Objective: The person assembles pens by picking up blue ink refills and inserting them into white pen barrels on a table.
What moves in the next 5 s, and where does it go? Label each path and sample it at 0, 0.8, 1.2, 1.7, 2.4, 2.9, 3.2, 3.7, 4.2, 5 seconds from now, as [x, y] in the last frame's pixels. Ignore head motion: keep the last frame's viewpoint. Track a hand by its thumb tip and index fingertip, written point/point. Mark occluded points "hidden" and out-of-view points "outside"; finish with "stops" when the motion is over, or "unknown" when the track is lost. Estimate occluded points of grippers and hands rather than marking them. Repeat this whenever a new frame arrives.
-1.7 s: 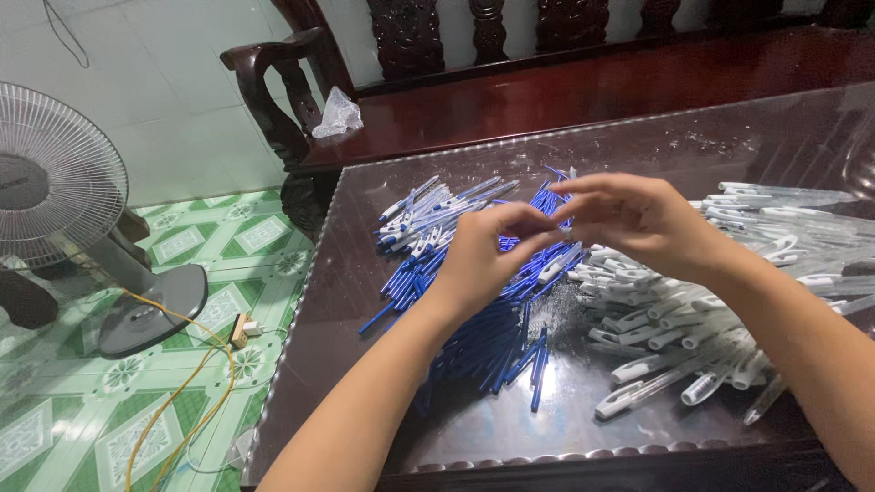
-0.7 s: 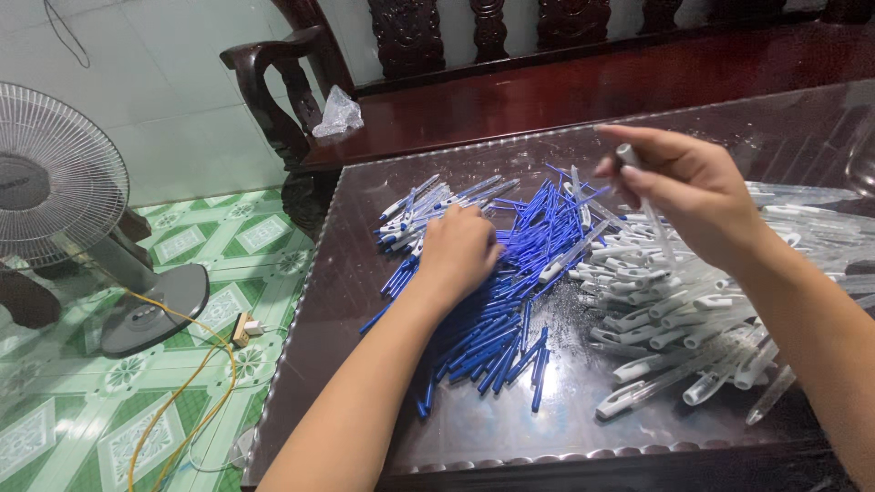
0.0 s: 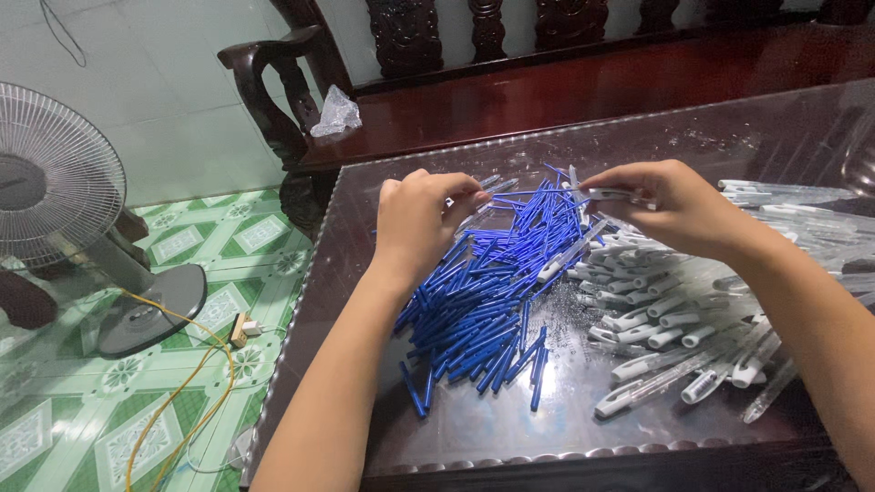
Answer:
clear pen barrel with white grip: [622, 197] [602, 220] [602, 225] [604, 212] [585, 237] [581, 238] [584, 236] [568, 236] [513, 193] [479, 182]
dark blue pen tube: hidden hidden hidden [526, 209] [538, 236] hidden hidden hidden hidden hidden
left hand: [487, 196]/[482, 200] [513, 222]/[481, 237] [494, 251]/[481, 251] [509, 225]/[507, 221] [542, 242]/[538, 240] [549, 248]/[527, 246] [546, 242]/[536, 257] [543, 219]/[538, 266] [488, 179]/[493, 224] [518, 254]/[498, 251]
right hand: [595, 211]/[578, 192] [574, 231]/[549, 216] [576, 234]/[551, 221] [577, 215]/[551, 202] [565, 251]/[540, 210] [568, 250]/[542, 202] [568, 250]/[544, 201] [575, 239]/[545, 210] [558, 241]/[557, 157] [662, 234]/[657, 231]

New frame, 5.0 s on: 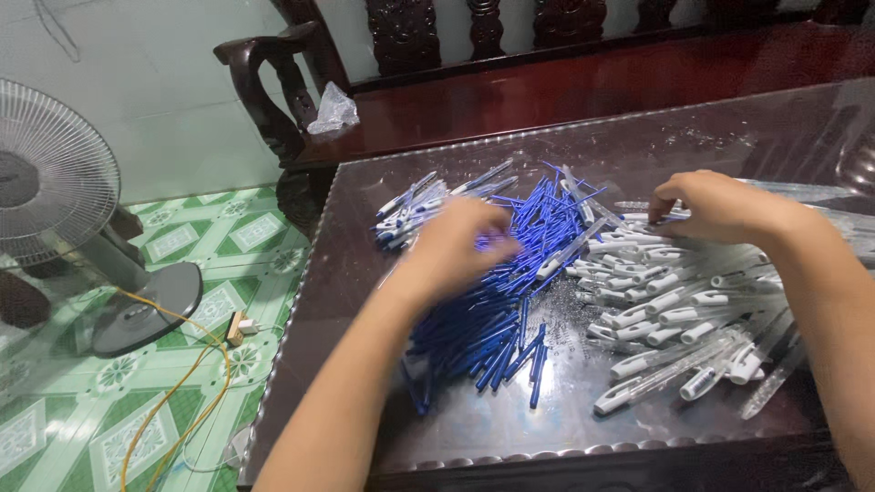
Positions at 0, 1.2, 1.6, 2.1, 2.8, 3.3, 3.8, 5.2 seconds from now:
clear pen barrel with white grip: [649, 206] [617, 209] [609, 219] [636, 182] [617, 201] [618, 200] [614, 203] [593, 224]
left hand: [520, 249]/[501, 247] [556, 227]/[564, 223] [557, 233]/[562, 223] [512, 259]/[482, 246] [479, 243]/[465, 243] [490, 207]/[485, 207] [478, 209]/[480, 212] [475, 242]/[454, 236]
right hand: [662, 231]/[657, 227] [597, 222]/[587, 212] [584, 236]/[573, 223] [629, 166]/[622, 157] [594, 211]/[581, 198] [592, 213]/[581, 204] [592, 217]/[575, 201] [572, 238]/[548, 220]

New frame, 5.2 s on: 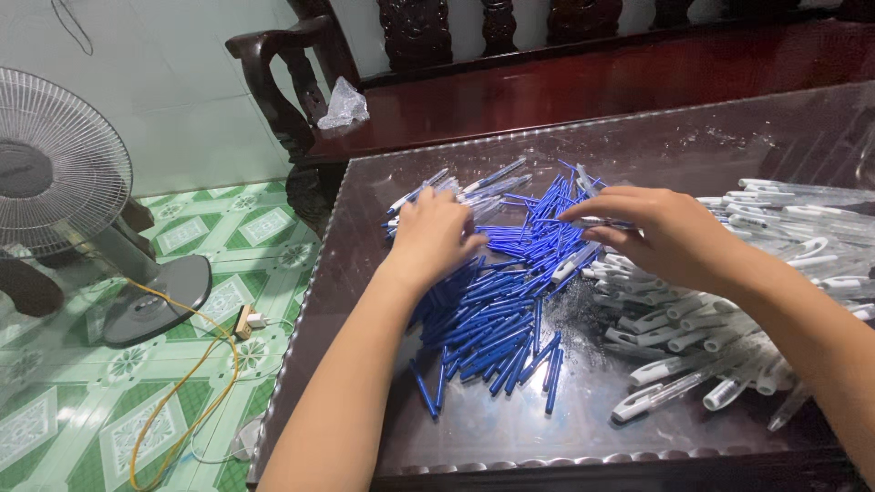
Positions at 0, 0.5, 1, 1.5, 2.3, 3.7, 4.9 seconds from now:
clear pen barrel with white grip: [608, 224] [607, 226] [608, 222] [607, 222] [599, 232] [416, 205] hidden
clear pen barrel with white grip: hidden hidden hidden hidden hidden [707, 205] [649, 203]
left hand: [485, 241]/[464, 234] [474, 249]/[468, 247] [511, 229]/[509, 223] [519, 228]/[519, 223] [555, 239]/[523, 245] [428, 209]/[396, 214] [575, 236]/[577, 219]
right hand: [586, 238]/[561, 219] [586, 241]/[561, 223] [588, 231]/[565, 217] [592, 230]/[567, 219] [592, 248]/[569, 207] [698, 216]/[705, 202] [625, 213]/[604, 204]

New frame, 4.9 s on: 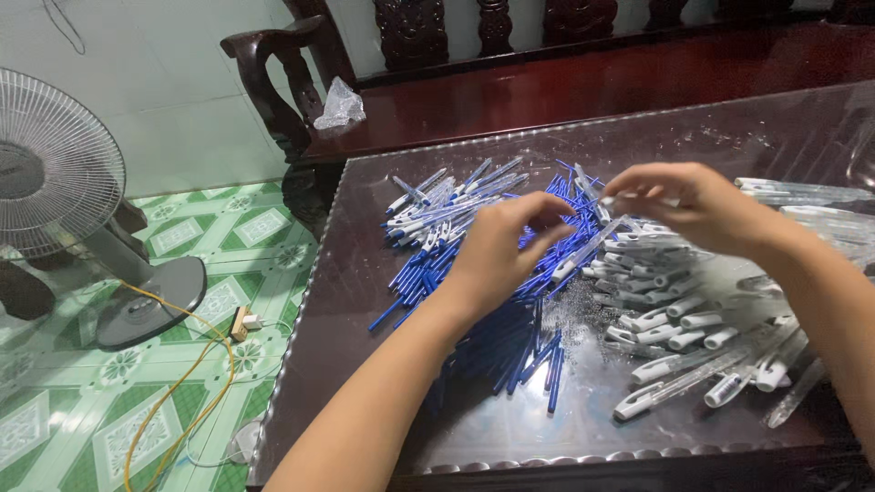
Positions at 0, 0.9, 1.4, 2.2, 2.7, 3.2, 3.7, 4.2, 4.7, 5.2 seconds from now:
clear pen barrel with white grip: [645, 201] [612, 201] [616, 201] [615, 216] [619, 208] [641, 191] [656, 184] [667, 180] stops
dark blue pen tube: hidden hidden hidden hidden [499, 199] [521, 198] stops
thin blue ink refill: hidden hidden hidden hidden hidden [570, 191] [588, 174] [575, 182] stops
left hand: [573, 234]/[575, 216] [542, 204]/[526, 238] [495, 262]/[489, 255] [528, 245]/[518, 247] [498, 206]/[488, 227] [532, 204]/[523, 233] [528, 205]/[535, 220] [520, 203]/[525, 220] [525, 205]/[525, 222] [517, 209]/[524, 221]
right hand: [622, 211]/[601, 202] [599, 210]/[571, 202] [603, 206]/[574, 199] [594, 227]/[573, 219] [589, 222]/[573, 208] [598, 210]/[601, 192] [612, 201]/[607, 192] [624, 190]/[621, 187] stops

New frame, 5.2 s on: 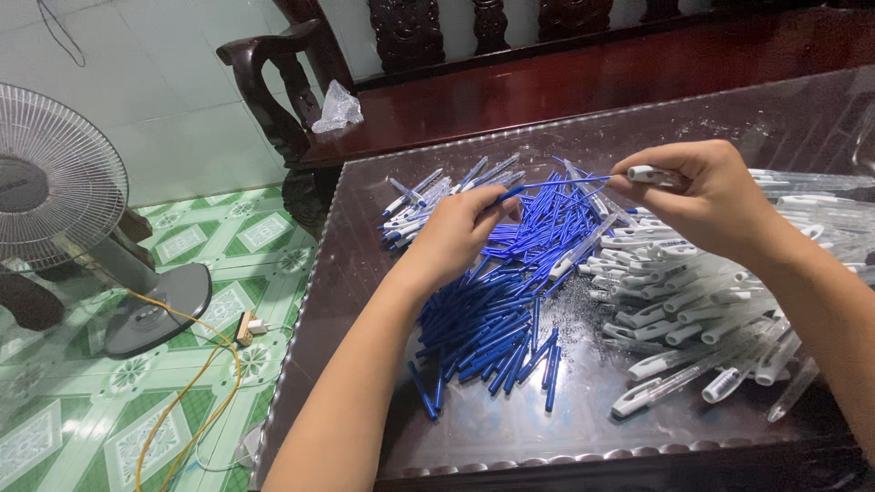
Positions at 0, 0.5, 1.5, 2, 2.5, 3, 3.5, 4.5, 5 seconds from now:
clear pen barrel with white grip: [655, 176] [635, 198] [644, 181] [642, 177] [622, 198] [619, 189] [590, 205] [595, 228] [589, 221]
dark blue pen tube: [507, 195] [514, 215] [480, 195] [476, 194] [488, 205] [496, 200] hidden hidden hidden
thin blue ink refill: [567, 180] [560, 206] [562, 179] [562, 176] [560, 198] [565, 192] hidden hidden hidden
left hand: [508, 207]/[516, 218] [548, 227]/[534, 222] [519, 190]/[521, 190] [517, 185]/[519, 191] [530, 199]/[531, 204] [536, 197]/[535, 204] [539, 210]/[551, 162] [538, 216]/[535, 251] [560, 231]/[551, 246]
right hand: [613, 187]/[612, 183] [603, 202]/[597, 198] [606, 197]/[595, 182] [609, 195]/[591, 168] [611, 201]/[576, 164] [599, 205]/[588, 151] [591, 213]/[575, 177] [593, 237]/[580, 227] [577, 235]/[560, 210]

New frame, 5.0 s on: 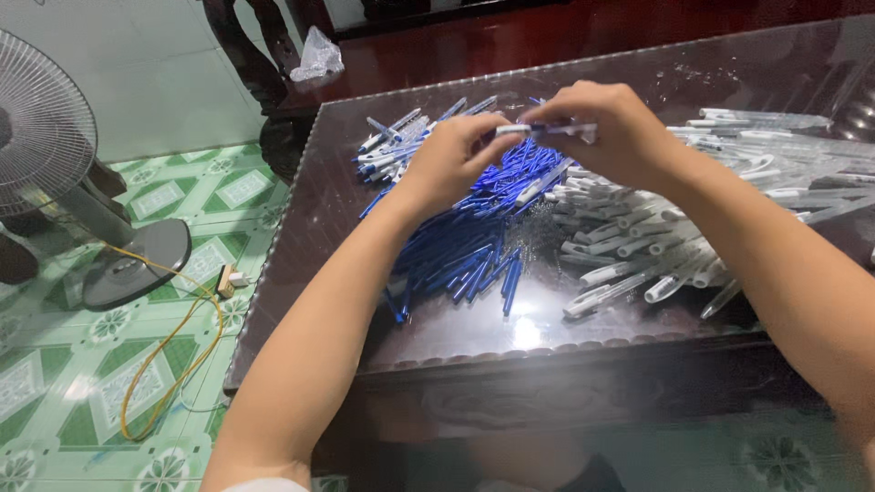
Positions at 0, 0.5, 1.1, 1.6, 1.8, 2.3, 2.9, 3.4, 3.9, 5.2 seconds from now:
clear pen barrel with white grip: [547, 130] [378, 146] hidden hidden hidden hidden hidden hidden hidden hidden
clear pen barrel with white grip: hidden [626, 142] [622, 148] [625, 143] [622, 138] [592, 122] [584, 121] [649, 51] [623, 54] [569, 147]
thin blue ink refill: hidden hidden hidden hidden hidden hidden [503, 133] [543, 120] [518, 105] hidden
left hand: [519, 137]/[511, 156] [383, 153]/[371, 146] [384, 135]/[370, 162] [446, 144]/[433, 123] [522, 209]/[502, 196] [503, 202]/[492, 198] [486, 140]/[491, 152] [499, 134]/[507, 141] [490, 112]/[496, 118] [509, 132]/[509, 152]
right hand: [537, 147]/[521, 121] [632, 157]/[634, 147] [623, 155]/[629, 146] [621, 146]/[624, 143] [619, 144]/[625, 140] [580, 125]/[578, 132] [567, 122]/[552, 128] [673, 8]/[654, 38] [643, 25]/[627, 42] [556, 160]/[548, 153]

